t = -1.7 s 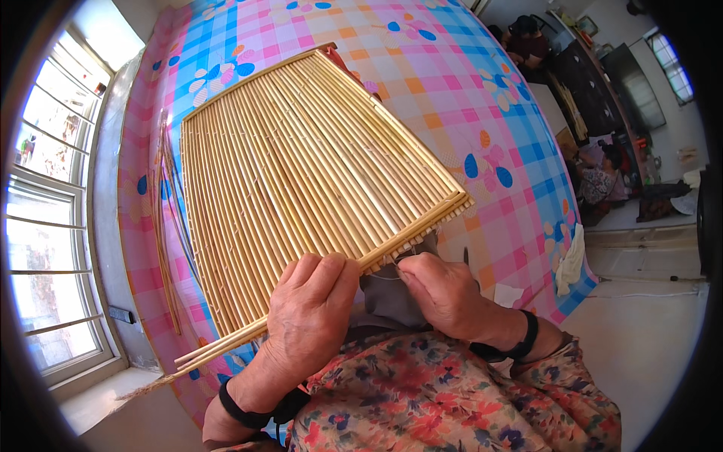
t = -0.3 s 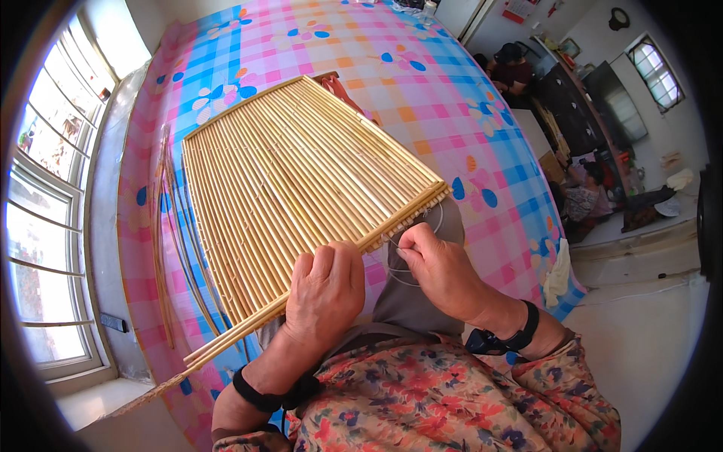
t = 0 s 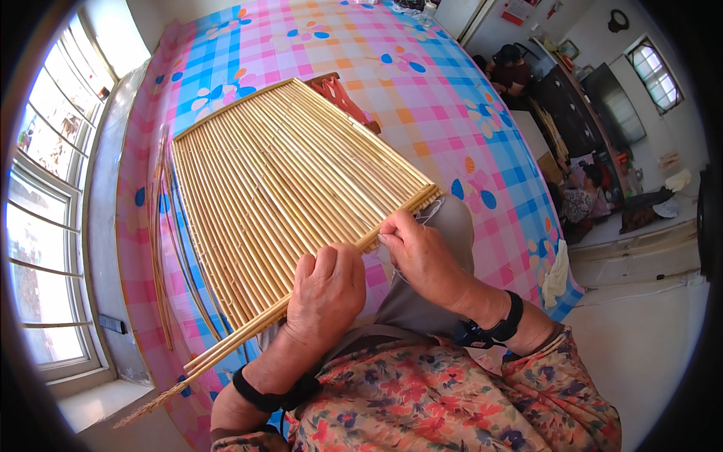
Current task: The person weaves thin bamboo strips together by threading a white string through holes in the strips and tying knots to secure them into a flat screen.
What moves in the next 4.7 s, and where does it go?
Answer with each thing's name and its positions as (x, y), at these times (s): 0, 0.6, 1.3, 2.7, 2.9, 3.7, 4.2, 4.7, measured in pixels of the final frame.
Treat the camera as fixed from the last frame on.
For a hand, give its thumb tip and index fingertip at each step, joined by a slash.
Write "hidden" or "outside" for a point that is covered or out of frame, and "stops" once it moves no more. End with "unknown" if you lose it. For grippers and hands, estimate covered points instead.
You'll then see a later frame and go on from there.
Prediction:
woven bamboo screen: (285, 192) (270, 191) (256, 203) (255, 204) (261, 198) stops
white string with needle: (427, 215) (419, 277) (371, 173) (346, 236) (338, 257) (327, 272) (322, 289) (328, 301)
left hand: (349, 275)/(344, 254) (335, 289)/(335, 267) (292, 311)/(294, 289) (284, 318)/(285, 287) (300, 317)/(293, 288) (322, 309)/(318, 304) (333, 373)/(338, 366) (360, 403)/(387, 376)
right hand: (382, 236)/(389, 232) (358, 235)/(363, 228) (405, 22)/(389, 29) (373, 127)/(369, 132) (347, 210)/(343, 213) (338, 254)/(337, 248) (332, 251)/(337, 243) (325, 244)/(334, 239)

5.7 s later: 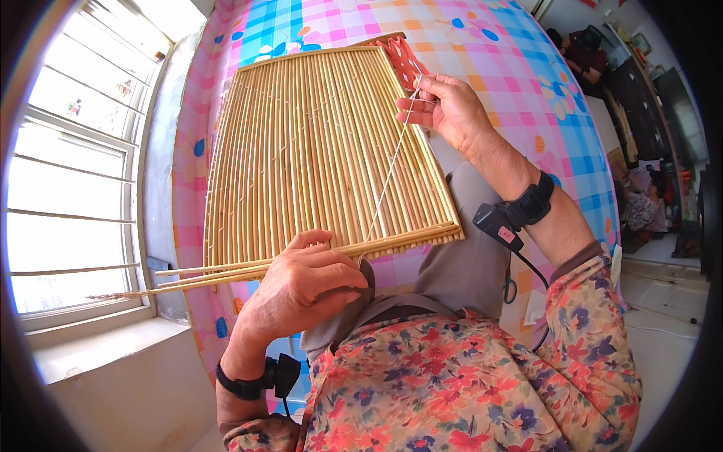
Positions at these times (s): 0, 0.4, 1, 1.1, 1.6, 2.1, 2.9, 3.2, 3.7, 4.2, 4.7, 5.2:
woven bamboo screen: (320, 149) (319, 149) (319, 150) (316, 150) (311, 151) (307, 154) (311, 175) (310, 177) (307, 174) stops
white string with needle: (394, 160) (415, 153) (402, 154) (399, 153) (455, 169) (392, 208) (413, 219) stops
left hand: (353, 300)/(360, 290) (346, 273)/(353, 240) (349, 271)/(358, 252) (351, 272)/(361, 254) (334, 281)/(344, 256) (337, 288)/(344, 263) (315, 298)/(322, 287) (315, 298)/(322, 286) (315, 298)/(321, 285) (314, 299)/(318, 282) (316, 297)/(320, 279) (321, 300)/(327, 286)
right hand: (418, 77)/(416, 86) (447, 40)/(443, 42) (419, 28)/(420, 33) (415, 31)/(412, 34) (522, 88)/(523, 98) (414, 210)/(407, 204) (416, 266)/(405, 260) (422, 264)/(401, 259) (421, 265)/(399, 258) (423, 268)/(416, 259) (430, 269)/(419, 261) (429, 268)/(420, 262)

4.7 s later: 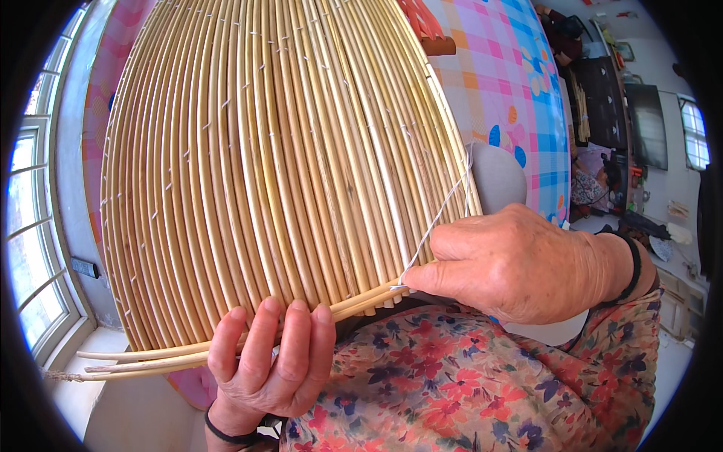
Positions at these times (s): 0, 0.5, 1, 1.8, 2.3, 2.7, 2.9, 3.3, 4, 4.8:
woven bamboo screen: (279, 138) (279, 138) (265, 135) (260, 122) (261, 121) (264, 123) (266, 124) (265, 126) (266, 117) (271, 114)
white string with needle: (438, 217) (440, 218) (448, 192) (438, 198) (462, 177) (461, 179) (450, 189) (447, 189) (462, 176) (456, 176)
left hand: (306, 330)/(311, 311) (314, 333)/(320, 315) (305, 318)/(314, 294) (302, 294)/(307, 267) (303, 290)/(309, 269) (306, 290)/(312, 269) (306, 289)/(311, 268) (305, 292)/(311, 270) (302, 278)/(307, 256) (303, 278)/(311, 257)
right hand: (463, 293)/(452, 284) (465, 295)/(454, 286) (442, 298)/(434, 292) (452, 258)/(450, 251) (442, 261)/(444, 253) (439, 265)/(443, 254) (440, 263)/(442, 252) (429, 268)/(430, 257) (428, 255)/(424, 244) (421, 251)/(414, 240)

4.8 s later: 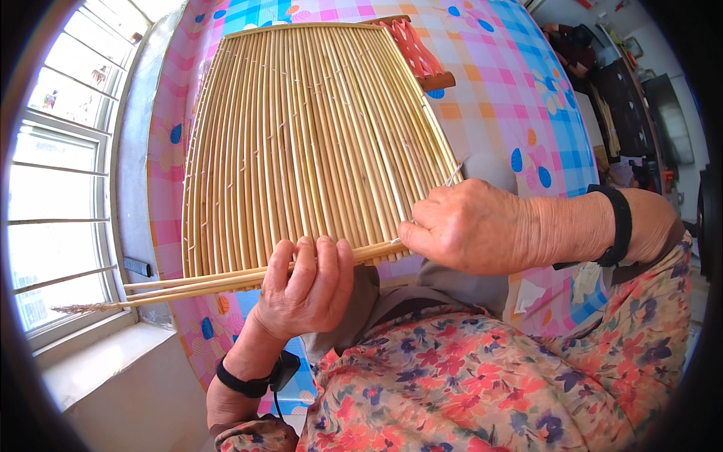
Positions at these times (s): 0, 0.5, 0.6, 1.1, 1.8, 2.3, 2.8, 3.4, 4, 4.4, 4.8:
woven bamboo screen: (311, 138) (309, 139) (309, 140) (310, 140) (394, 51) outside outside (401, 31) (379, 125) stops
white string with needle: (452, 176) (449, 178) (450, 178) (439, 190) (532, 87) (515, 26) (507, 26) (385, 7) (442, 221) (457, 226) (434, 199)
left hand: (333, 264)/(340, 243) (332, 266)/(337, 243) (332, 267)/(338, 244) (336, 267)/(341, 247) (344, 149)/(321, 104) (331, 29)/outside (337, 28)/(330, 1) (380, 66)/(366, 38) (416, 223)/(412, 200) (412, 227)/(410, 202) (409, 232)/(407, 203)
right hand: (430, 241)/(423, 232) (423, 247)/(424, 238) (421, 248)/(422, 239) (388, 258)/(383, 245) (487, 180)/(482, 165) (383, 17)/(369, 44) (383, 28)/(367, 41) (508, 254)/(505, 248) (456, 248)/(448, 238) (545, 278)/(542, 275) (440, 251)/(434, 224)

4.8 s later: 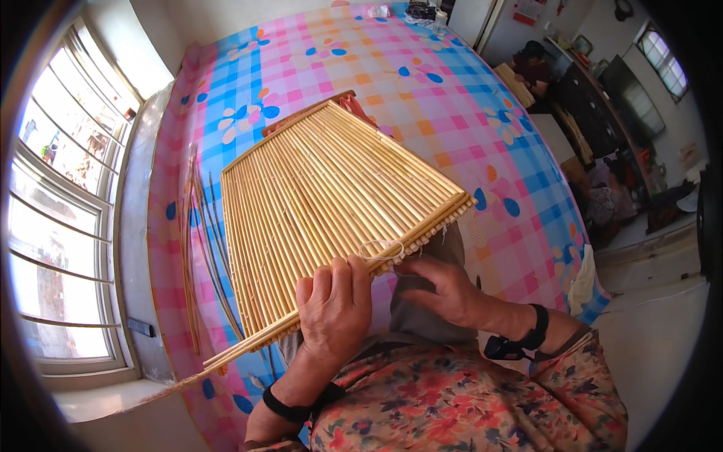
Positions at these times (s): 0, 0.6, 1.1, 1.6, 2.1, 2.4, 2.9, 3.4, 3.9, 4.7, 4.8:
woven bamboo screen: (323, 199) (328, 196) (334, 180) (329, 169) (332, 184) (314, 154) (263, 96) (250, 89) (245, 94) (342, 195) (345, 194)
white string with needle: (384, 251) (431, 289) (383, 295) (386, 299) (426, 288) (448, 257) (343, 107) (308, 90) (304, 90) (461, 275) (461, 276)
left hand: (364, 281)/(355, 257) (352, 276)/(346, 248) (358, 263)/(363, 226) (355, 235)/(345, 198) (324, 277)/(330, 244) (294, 232)/(292, 187) (216, 79)/(213, 50) (195, 68)/(192, 46) (199, 64)/(193, 48) (351, 298)/(359, 265) (351, 302)/(361, 267)
right hand: (396, 294)/(387, 272) (476, 312)/(477, 316) (366, 389)/(371, 383) (377, 388)/(377, 382) (446, 344)/(444, 346) (501, 275)/(495, 281) (537, 245)/(536, 242) (550, 244)/(550, 241) (556, 247)/(556, 244) (423, 339)/(423, 331) (422, 341)/(422, 332)

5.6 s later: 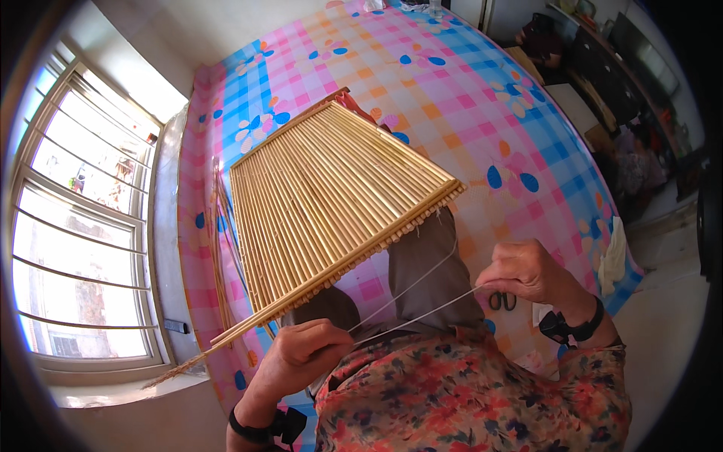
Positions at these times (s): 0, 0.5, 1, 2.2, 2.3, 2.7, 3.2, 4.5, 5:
woven bamboo screen: (328, 192) (328, 192) (328, 192) (260, 108) (257, 104) (255, 104) stops
white string with needle: (412, 319) (435, 306) (437, 294) hidden hidden hidden hidden hidden hidden
left hand: (350, 352)/(348, 345) (360, 354)/(365, 347) (366, 342)/(374, 333) (184, 162)/(181, 102) (180, 156)/(174, 101) (182, 146)/(177, 98) stops
right hand: (484, 295)/(481, 289) (506, 256)/(511, 249) (499, 229)/(495, 236) (290, 113)/(273, 86) (280, 113)/(260, 85) (261, 112)/(243, 89) (256, 109)/(238, 84) (264, 107)/(245, 83) (269, 108)/(245, 81)

